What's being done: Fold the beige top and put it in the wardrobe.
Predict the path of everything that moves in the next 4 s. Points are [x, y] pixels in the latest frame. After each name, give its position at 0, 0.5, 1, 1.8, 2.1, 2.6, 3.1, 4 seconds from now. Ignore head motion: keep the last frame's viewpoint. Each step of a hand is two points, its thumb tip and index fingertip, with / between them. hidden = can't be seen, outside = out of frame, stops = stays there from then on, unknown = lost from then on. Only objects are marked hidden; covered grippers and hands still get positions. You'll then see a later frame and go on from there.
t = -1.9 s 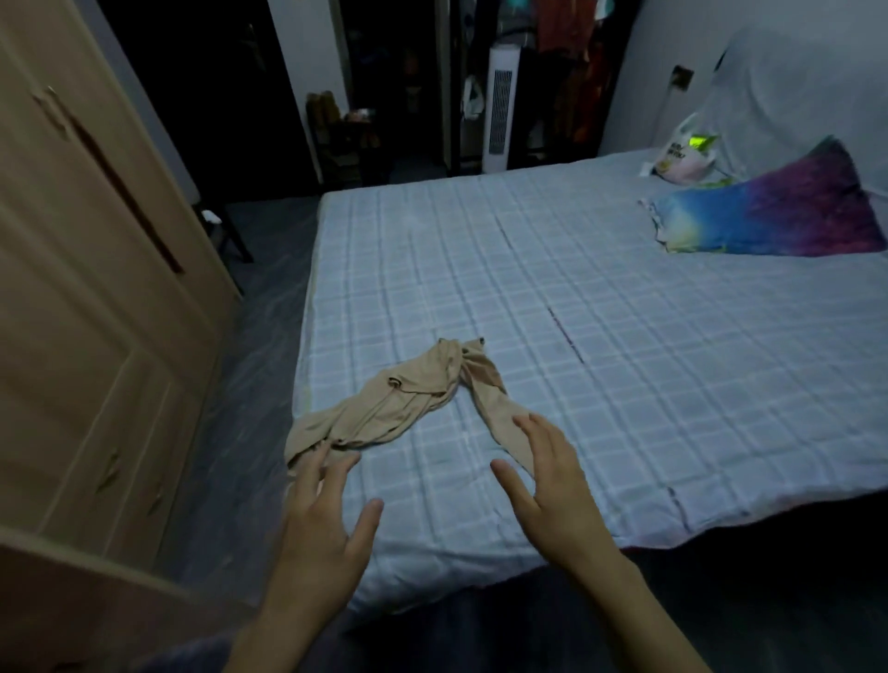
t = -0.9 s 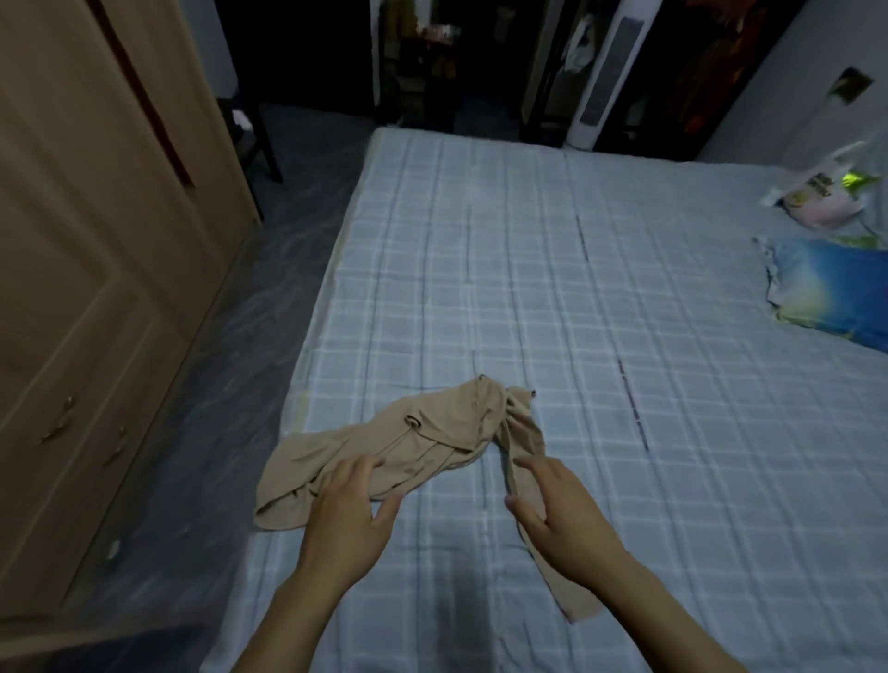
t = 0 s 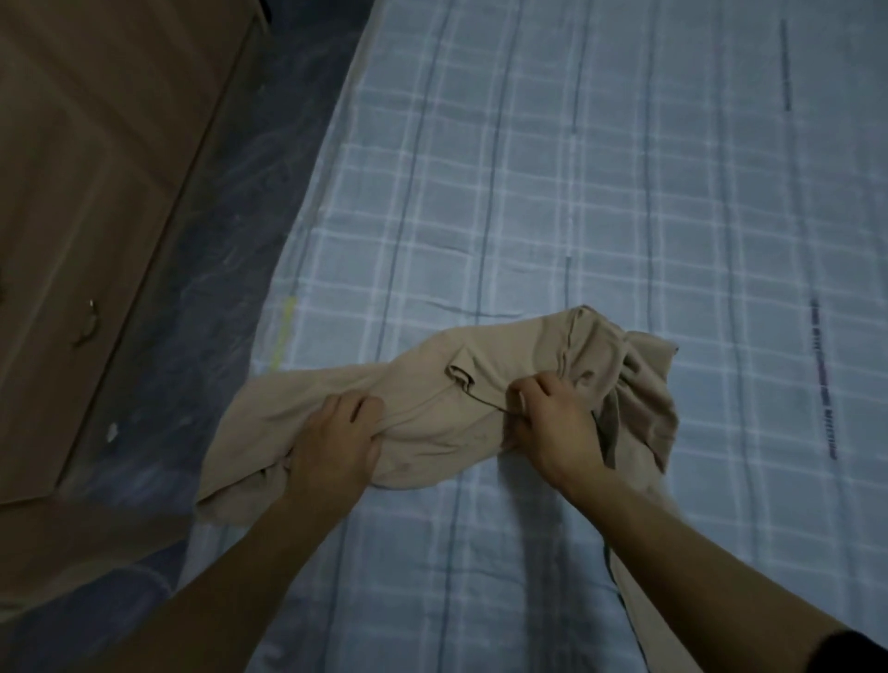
beige long-sleeved top: [455, 400] [462, 396] [512, 417] hidden hidden outside outside [688, 343]
left hand: [372, 448]/[373, 423] [356, 424]/[357, 415] [299, 502]/[311, 491] unknown
right hand: [522, 421]/[517, 397] [566, 379]/[556, 368] outside unknown

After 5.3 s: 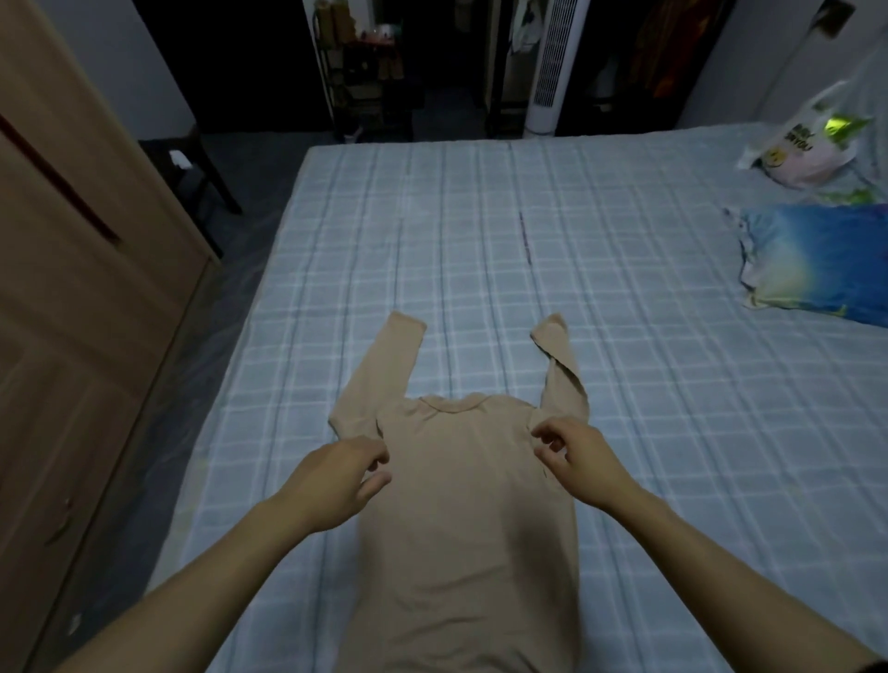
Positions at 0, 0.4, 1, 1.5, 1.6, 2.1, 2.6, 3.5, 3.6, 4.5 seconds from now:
beige long-sleeved top: [465, 527] [465, 527] [474, 531] [465, 476] [459, 459] [412, 399] [354, 519] hidden hidden outside
left hand: [393, 470]/[389, 456] [401, 401]/[400, 394] [424, 404]/[420, 399] [402, 359]/[400, 357] [390, 342]/[389, 342] [126, 239]/[134, 250] unknown
right hand: [535, 445]/[532, 435] [501, 390]/[502, 383] [483, 403]/[487, 399] [507, 376]/[525, 373] [519, 356]/[531, 355] [589, 239]/[587, 254] unknown

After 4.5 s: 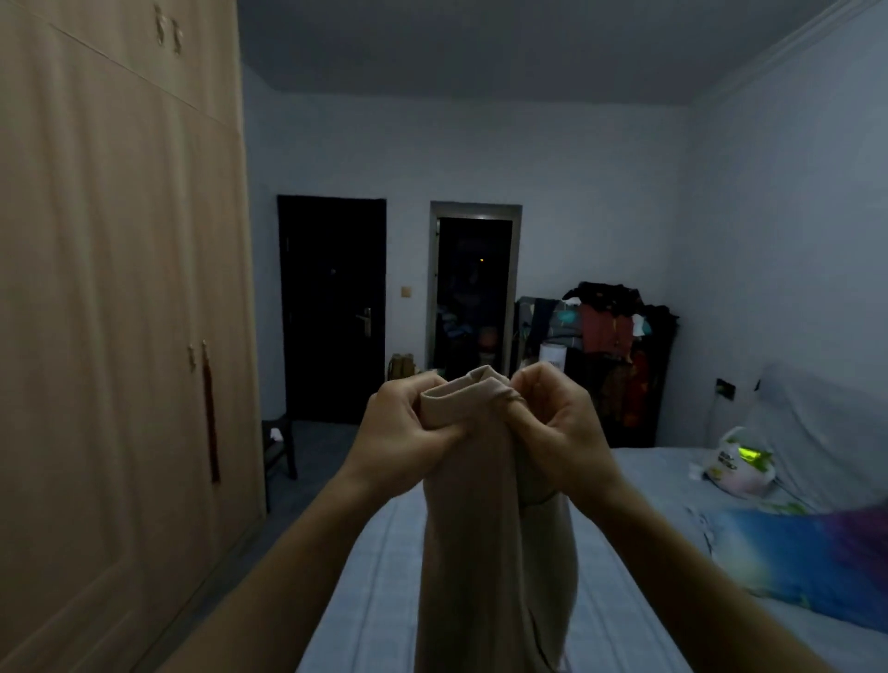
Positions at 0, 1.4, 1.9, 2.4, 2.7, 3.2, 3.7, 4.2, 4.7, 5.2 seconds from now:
beige long-sleeved top: [488, 541] [501, 611] [468, 645] outside outside [497, 637] [499, 496] outside outside outside
left hand: [477, 424]/[467, 410] [484, 461]/[485, 450] [516, 472]/[528, 468] [496, 554]/[494, 557] [507, 591]/[514, 587] [456, 482]/[454, 486] [449, 457]/[456, 459] outside outside outside
right hand: [498, 398]/[504, 397] [599, 519]/[593, 511] [574, 632]/[575, 644] [662, 628]/[656, 627] [672, 653]/[668, 649] [562, 521]/[559, 519] [565, 470]/[558, 467] outside outside outside

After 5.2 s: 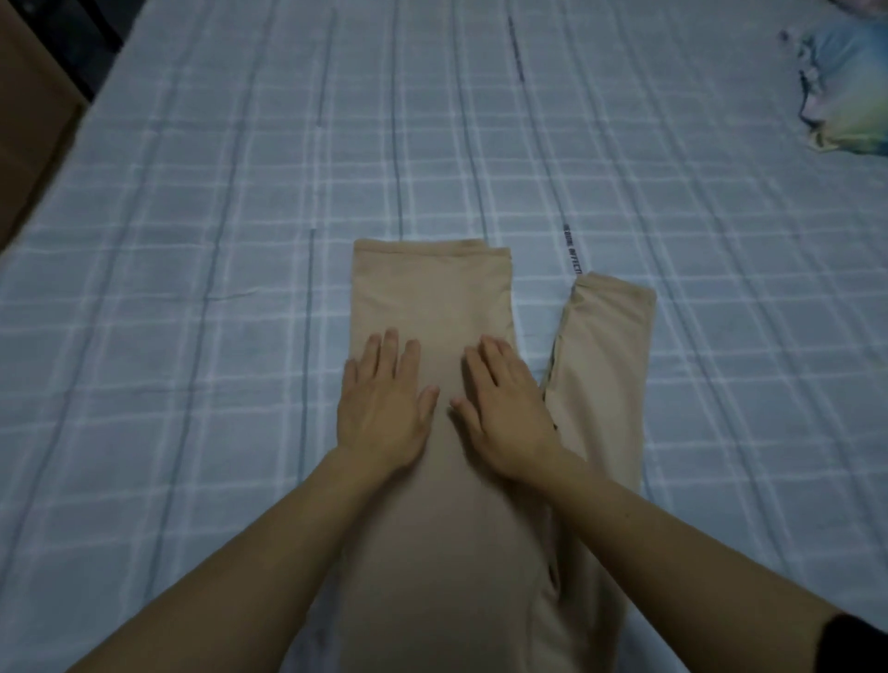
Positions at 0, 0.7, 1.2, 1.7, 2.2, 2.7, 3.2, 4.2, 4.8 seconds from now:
beige long-sleeved top: [447, 472] [447, 472] [443, 461] [438, 463] [482, 485] [445, 421] [441, 446] [439, 456] [455, 477]
left hand: [431, 380]/[409, 336] [446, 353]/[422, 330] [603, 328]/[596, 325] [677, 350]/[673, 325] [730, 328]/[730, 325] [487, 107]/[548, 107] [403, 293]/[393, 276] [481, 554]/[483, 490] [432, 526]/[426, 525]
right hand: [456, 393]/[473, 343] [487, 342]/[497, 305] [619, 338]/[621, 329] [715, 353]/[721, 341] [730, 322]/[707, 319] [518, 151]/[522, 123] [431, 324]/[442, 295] [545, 542]/[545, 525] [509, 574]/[529, 515]

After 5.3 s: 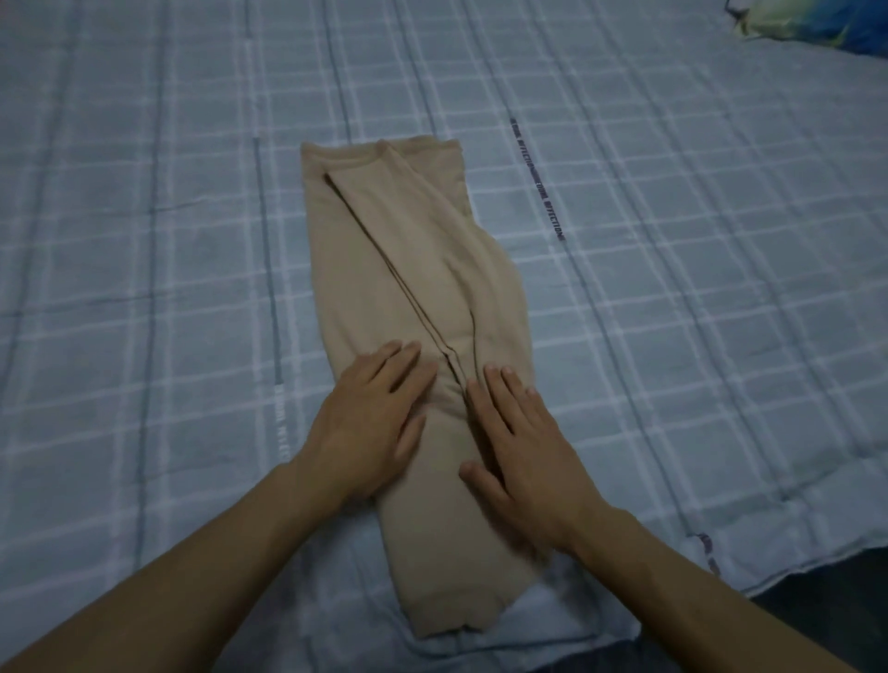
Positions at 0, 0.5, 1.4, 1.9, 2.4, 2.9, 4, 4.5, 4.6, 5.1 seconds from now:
beige long-sleeved top: [433, 382] [421, 380] [416, 389] [423, 394] [424, 337] [393, 240] [390, 245] [391, 243] [392, 257] [403, 306]
left hand: [421, 410]/[428, 364] [374, 441]/[385, 441] [404, 572]/[409, 573] [393, 607]/[405, 603] [359, 361]/[361, 374] [316, 136]/[307, 151] [395, 299]/[387, 259] [352, 343]/[359, 320] [352, 352]/[363, 328] [346, 308]/[350, 314]
right hand: [462, 459]/[475, 380] [467, 443]/[478, 370] [517, 572]/[466, 485] [507, 544]/[480, 521] [511, 384]/[511, 379] [443, 170]/[445, 163] [431, 311]/[430, 253] [479, 321]/[453, 292] [479, 330]/[455, 304] [491, 311]/[465, 287]

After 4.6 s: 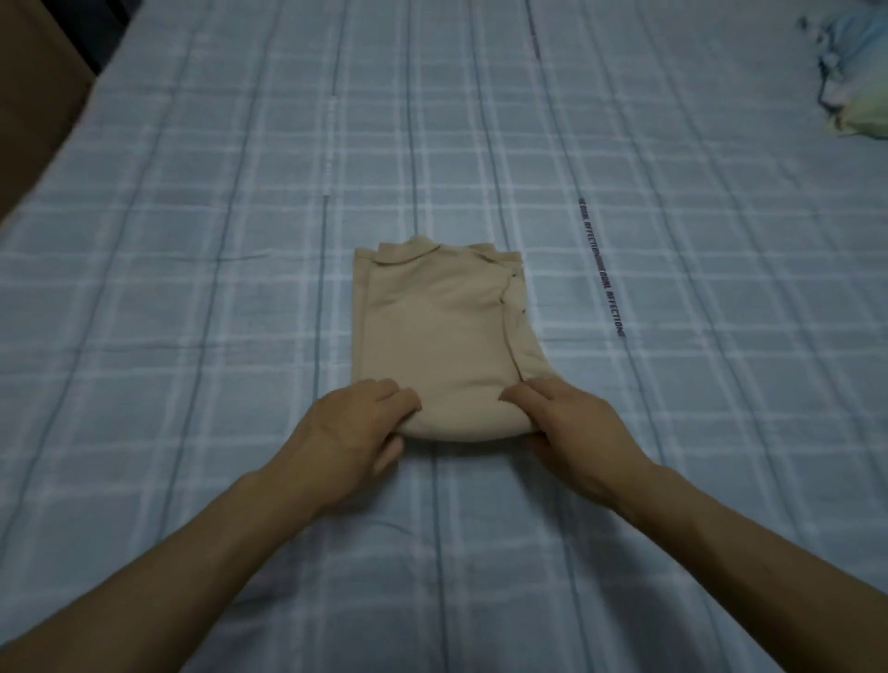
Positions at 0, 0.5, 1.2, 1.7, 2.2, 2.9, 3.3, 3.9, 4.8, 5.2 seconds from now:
beige long-sleeved top: [444, 347] [451, 418] [450, 391] [450, 391] [451, 387] hidden hidden hidden hidden hidden
left hand: [389, 446]/[404, 420] [393, 417]/[395, 417] [437, 404]/[435, 351] [428, 420]/[424, 380] [405, 401]/[419, 396] unknown
right hand: [524, 436]/[502, 402] [546, 439]/[518, 401] [458, 405]/[461, 347] [465, 445]/[471, 365] [513, 423]/[479, 369] unknown

